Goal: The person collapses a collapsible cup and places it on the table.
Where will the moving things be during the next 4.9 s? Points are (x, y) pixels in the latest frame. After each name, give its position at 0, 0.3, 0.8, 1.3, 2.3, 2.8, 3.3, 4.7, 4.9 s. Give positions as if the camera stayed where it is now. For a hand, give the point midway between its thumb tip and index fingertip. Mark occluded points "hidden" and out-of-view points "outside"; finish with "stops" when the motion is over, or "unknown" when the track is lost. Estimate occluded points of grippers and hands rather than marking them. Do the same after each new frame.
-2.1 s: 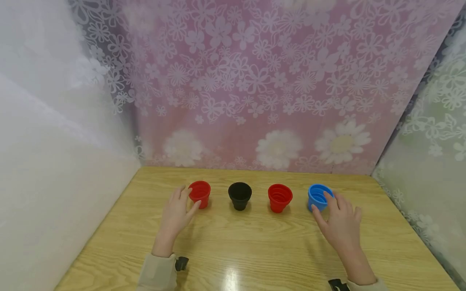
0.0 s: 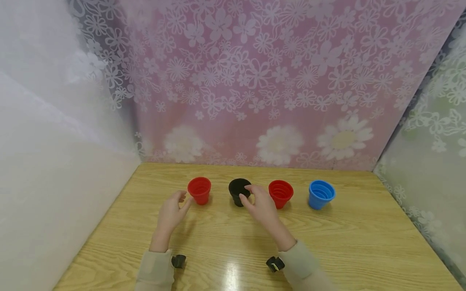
red collapsible cup: (199, 190) (199, 190) (199, 190) (199, 190) (201, 188) (207, 187) (225, 188) (254, 196) (254, 199)
left hand: (196, 195) (196, 194) (192, 190) (194, 188) (198, 189) (206, 188) (223, 187) (249, 186) (249, 186)
right hand: (247, 191) (237, 191) (223, 188) (217, 187) (214, 187) (220, 189) (239, 187) (268, 183) (269, 183)

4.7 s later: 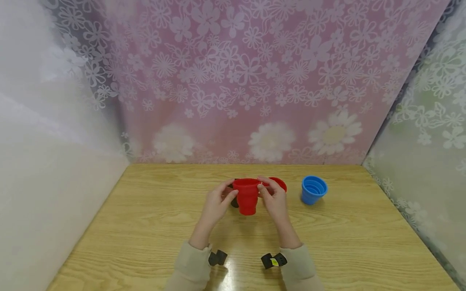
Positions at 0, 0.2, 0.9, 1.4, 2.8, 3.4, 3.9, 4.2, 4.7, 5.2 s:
red collapsible cup: (248, 196) (247, 199) (248, 204) (247, 201) (251, 208) stops
left hand: (242, 185) (242, 186) (244, 188) (243, 189) (250, 196) (251, 191) (249, 191) stops
right hand: (261, 181) (262, 182) (262, 189) (258, 186) (258, 196) (261, 191) (260, 192) stops

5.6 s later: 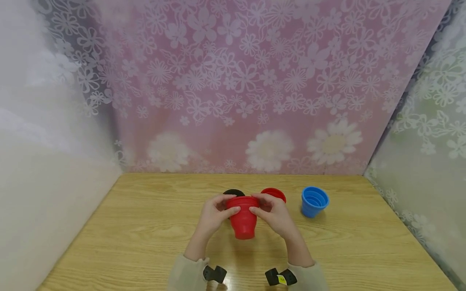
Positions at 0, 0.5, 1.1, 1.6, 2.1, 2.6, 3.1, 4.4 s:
red collapsible cup: (243, 217) (243, 216) (244, 215) (245, 212) (246, 211) (249, 205) (249, 204) (240, 199)
left hand: (243, 201) (243, 201) (244, 200) (244, 199) (243, 199) (242, 199) (241, 196) (235, 191)
right hand: (255, 202) (255, 201) (256, 200) (255, 199) (256, 197) (262, 192) (262, 191) (256, 193)

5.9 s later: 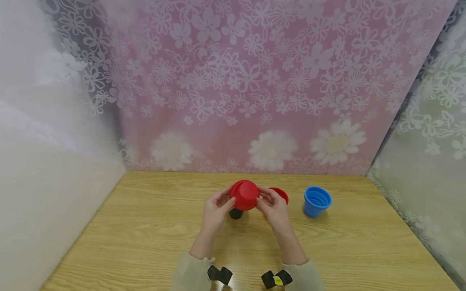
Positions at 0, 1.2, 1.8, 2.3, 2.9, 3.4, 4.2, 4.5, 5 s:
red collapsible cup: (245, 196) (247, 204) (241, 195) (239, 191) (240, 196) (243, 198) (244, 199) (245, 204) (245, 206)

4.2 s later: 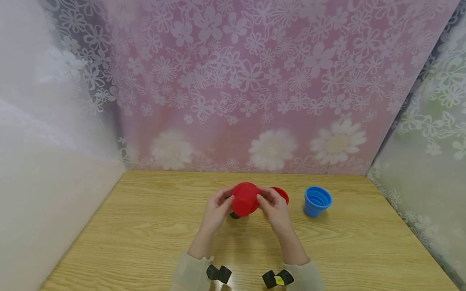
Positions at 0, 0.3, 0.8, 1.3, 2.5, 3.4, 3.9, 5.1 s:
red collapsible cup: (245, 199) (245, 203) (245, 205) (245, 207) stops

